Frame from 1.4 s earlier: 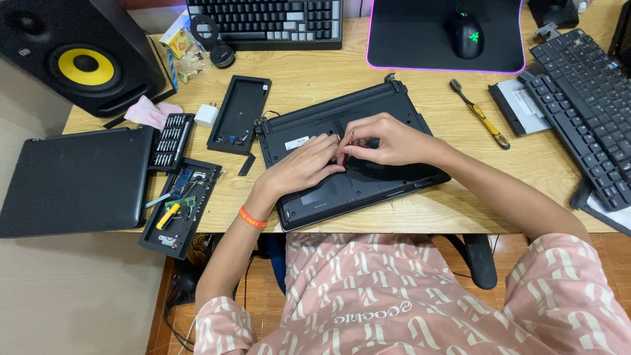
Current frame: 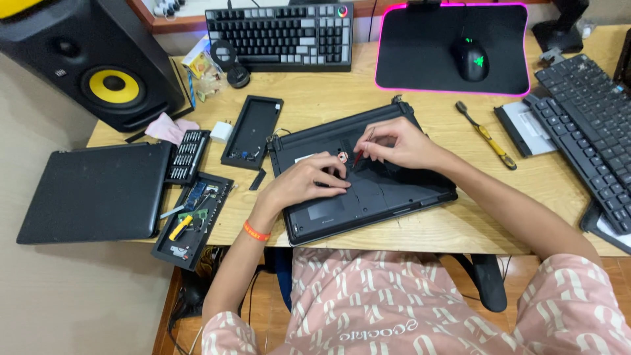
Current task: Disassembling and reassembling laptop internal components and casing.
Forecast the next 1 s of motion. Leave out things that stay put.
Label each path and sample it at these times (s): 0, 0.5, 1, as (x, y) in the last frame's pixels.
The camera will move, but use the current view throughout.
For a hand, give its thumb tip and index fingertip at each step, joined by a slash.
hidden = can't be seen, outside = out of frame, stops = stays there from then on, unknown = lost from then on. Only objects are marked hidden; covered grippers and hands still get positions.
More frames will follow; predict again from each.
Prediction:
left hand: (338, 196)/(347, 186) (343, 195)/(349, 187) (349, 186)/(346, 181)

